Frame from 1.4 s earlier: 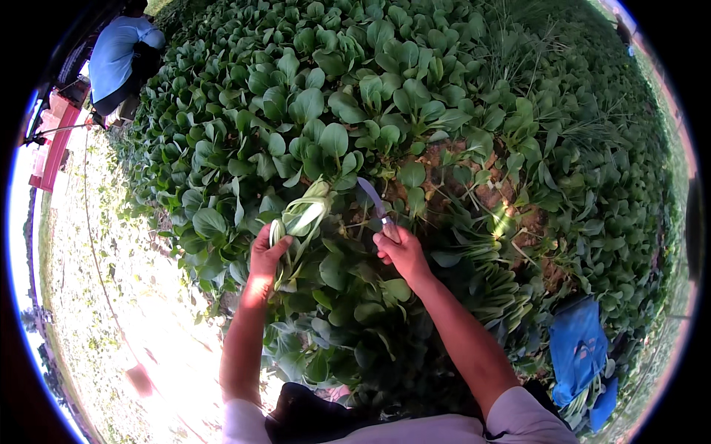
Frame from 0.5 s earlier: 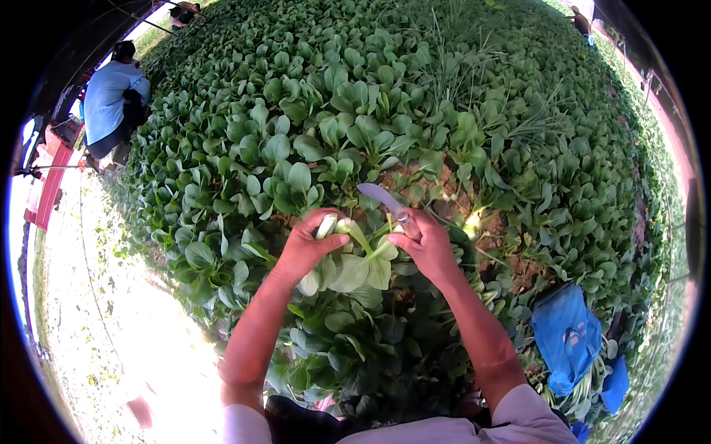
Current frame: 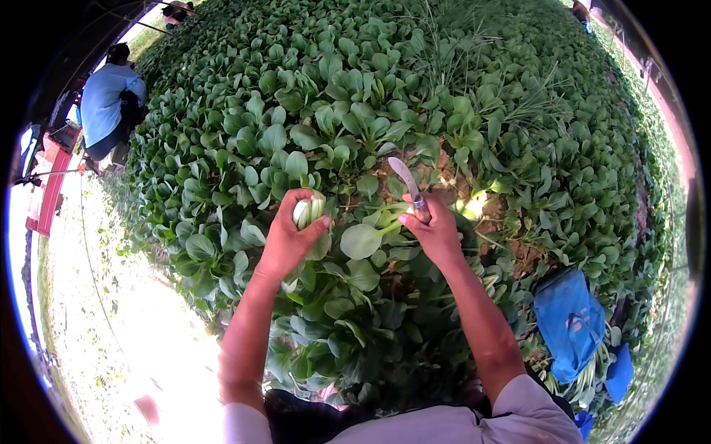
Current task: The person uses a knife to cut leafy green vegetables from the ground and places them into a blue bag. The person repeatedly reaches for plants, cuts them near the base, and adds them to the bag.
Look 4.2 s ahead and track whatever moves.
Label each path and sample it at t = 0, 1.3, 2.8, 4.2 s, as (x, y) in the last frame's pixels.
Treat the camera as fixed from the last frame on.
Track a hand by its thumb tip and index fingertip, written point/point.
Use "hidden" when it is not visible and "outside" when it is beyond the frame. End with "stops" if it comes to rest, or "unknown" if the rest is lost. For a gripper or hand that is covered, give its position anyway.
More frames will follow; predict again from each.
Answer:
curved harvesting knife: (412, 188) (352, 272) (339, 239) (343, 278)
bunch of bok choy: (309, 216) (292, 284) (276, 309) (307, 310)
left hand: (324, 219)/(312, 199) (309, 315)/(320, 288) (280, 312)/(269, 286) (308, 322)/(298, 296)
right hand: (402, 218)/(410, 201) (369, 288)/(363, 272) (332, 272)/(323, 266) (351, 285)/(348, 275)

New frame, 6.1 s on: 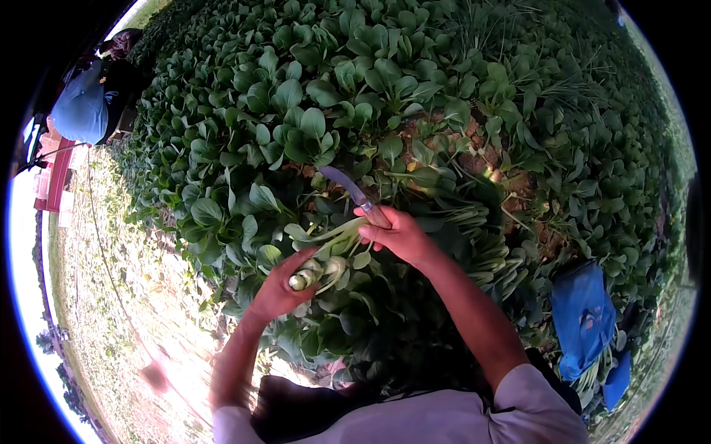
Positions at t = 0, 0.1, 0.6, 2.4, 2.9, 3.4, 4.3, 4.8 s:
curved harvesting knife: (358, 195) (382, 180) (460, 164) (402, 169) (405, 228) (417, 286) hidden hidden
bunch of bok choy: (318, 270) (329, 254) (416, 211) (452, 232) stops
left hand: (313, 289)/(309, 249) (320, 278)/(323, 230) (417, 233)/(414, 178) unknown
right hand: (369, 223)/(365, 212) (385, 221)/(384, 206) (450, 214)/(449, 199) (418, 194)/(420, 187) (418, 253)/(421, 245) (427, 300)/(421, 281) (437, 304)/(435, 287) (418, 312)/(415, 292)

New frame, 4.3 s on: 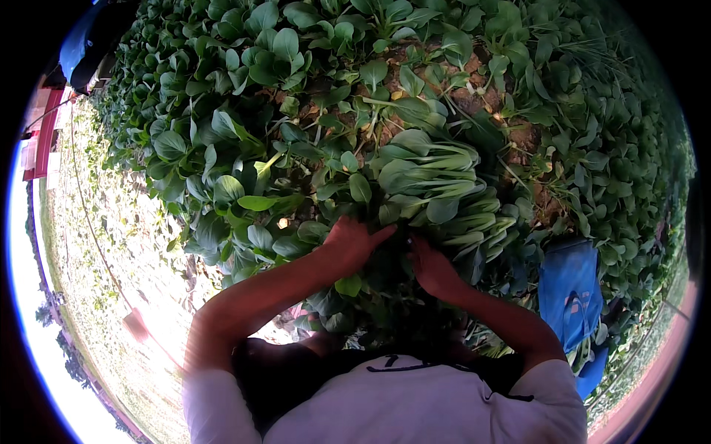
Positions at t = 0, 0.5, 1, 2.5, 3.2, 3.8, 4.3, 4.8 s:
curved harvesting knife: hidden hidden hidden hidden hidden (386, 171) (319, 184) (324, 203)
bunch of bok choy: hidden hidden hidden (350, 255) (345, 243) (312, 225) (302, 209) (287, 229)
left hand: (365, 261)/(376, 229) (324, 249)/(345, 230) (322, 262)/(344, 244) (320, 263)/(339, 248) (323, 272)/(336, 259) (277, 271)/(298, 248) (312, 221)/(307, 186) (284, 234)/(286, 213)
right hand: (410, 253)/(410, 233) (390, 259)/(389, 236) (391, 259)/(389, 241) (393, 262)/(389, 240) (387, 267)/(382, 250) (382, 206)/(373, 197) (336, 218)/(336, 195) (333, 218)/(329, 199)

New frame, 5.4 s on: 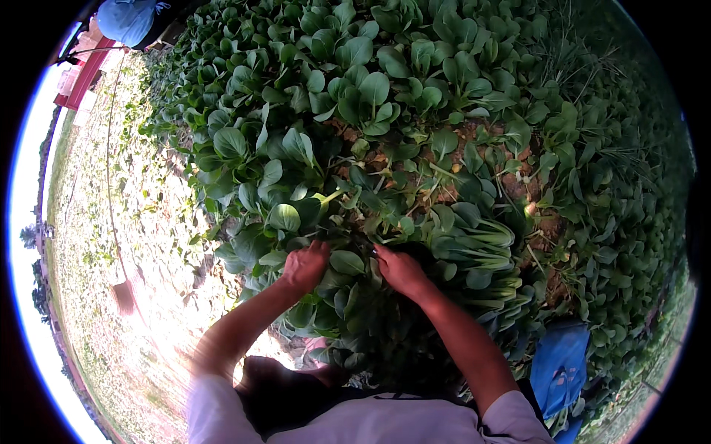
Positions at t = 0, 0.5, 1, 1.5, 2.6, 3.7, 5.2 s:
curved harvesting knife: (373, 249) (374, 253) (413, 193) (412, 290) (402, 298) (393, 299) (373, 235)
bunch of bok choy: (331, 266) (333, 268) (361, 239) (359, 310) (342, 292) (337, 304) (335, 269)
left hand: (318, 261)/(325, 249) (315, 264)/(317, 250) (348, 250)/(365, 216) (352, 324)/(365, 299) (343, 304)/(339, 285) (339, 315)/(332, 301) (330, 290)/(339, 235)
right hand: (379, 261)/(376, 246) (381, 268)/(380, 257) (396, 226)/(397, 227) (420, 305)/(429, 302) (410, 315)/(409, 297) (400, 312)/(399, 299) (355, 283)/(351, 265)

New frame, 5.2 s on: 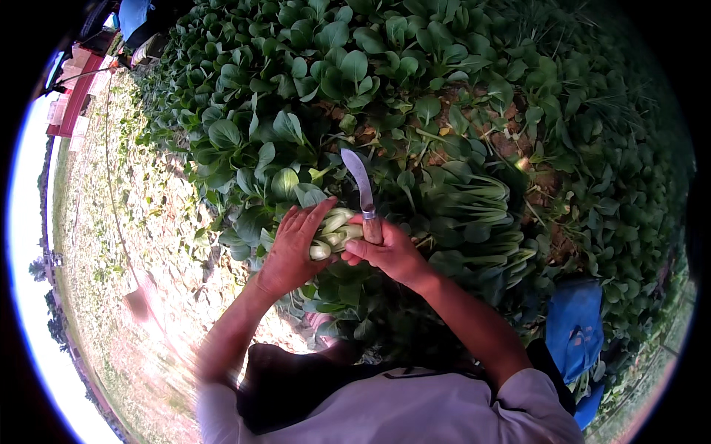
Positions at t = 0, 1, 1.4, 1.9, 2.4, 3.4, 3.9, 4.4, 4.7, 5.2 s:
curved harvesting knife: (364, 195) (400, 267) (398, 277) (391, 270) (393, 275) (375, 237) (391, 210) (360, 238) (347, 262) (359, 270)
bunch of bok choy: (332, 233) (339, 302) (339, 308) (339, 311) (336, 311) (341, 311) (340, 302) (325, 269) (311, 290) (313, 292)
left hand: (329, 256)/(331, 198) (334, 317)/(331, 280) (325, 315)/(337, 287) (323, 316)/(340, 293) (323, 318)/(340, 295) (319, 318)/(342, 307) (329, 316)/(343, 280) (321, 296)/(312, 249) (310, 318)/(300, 272) (310, 315)/(303, 283)
right hand: (351, 243)/(347, 228) (407, 279)/(401, 257) (406, 292)/(400, 268) (404, 289)/(402, 266) (402, 287)/(397, 269) (373, 262)/(368, 259) (383, 243)/(384, 239) (367, 263)/(373, 254) (357, 274)/(354, 255) (366, 281)/(362, 264)

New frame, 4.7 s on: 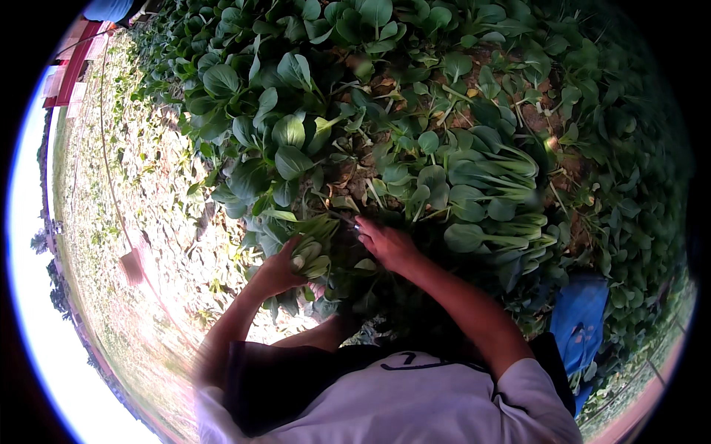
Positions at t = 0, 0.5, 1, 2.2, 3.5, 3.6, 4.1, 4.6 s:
curved harvesting knife: (352, 225) (365, 235) (359, 180) (315, 179) (521, 152) (542, 150) (412, 114) (344, 130)
bunch of bok choy: (311, 255) (313, 257) (313, 262) (277, 200) (489, 176) (498, 197) (484, 192) (484, 192)
left hand: (308, 286)/(299, 234) (308, 282)/(302, 246) (302, 288)/(311, 251) (267, 218)/(267, 175) (479, 212)/(491, 146) (494, 229)/(494, 171) (315, 136)/(335, 114) (296, 132)/(295, 121)
right hand: (362, 240)/(360, 218) (371, 247)/(368, 228) (365, 211)/(366, 208) (322, 192)/(323, 180) (517, 185)/(524, 182) (537, 179)/(545, 175) (419, 145)/(426, 142) (343, 137)/(348, 117)

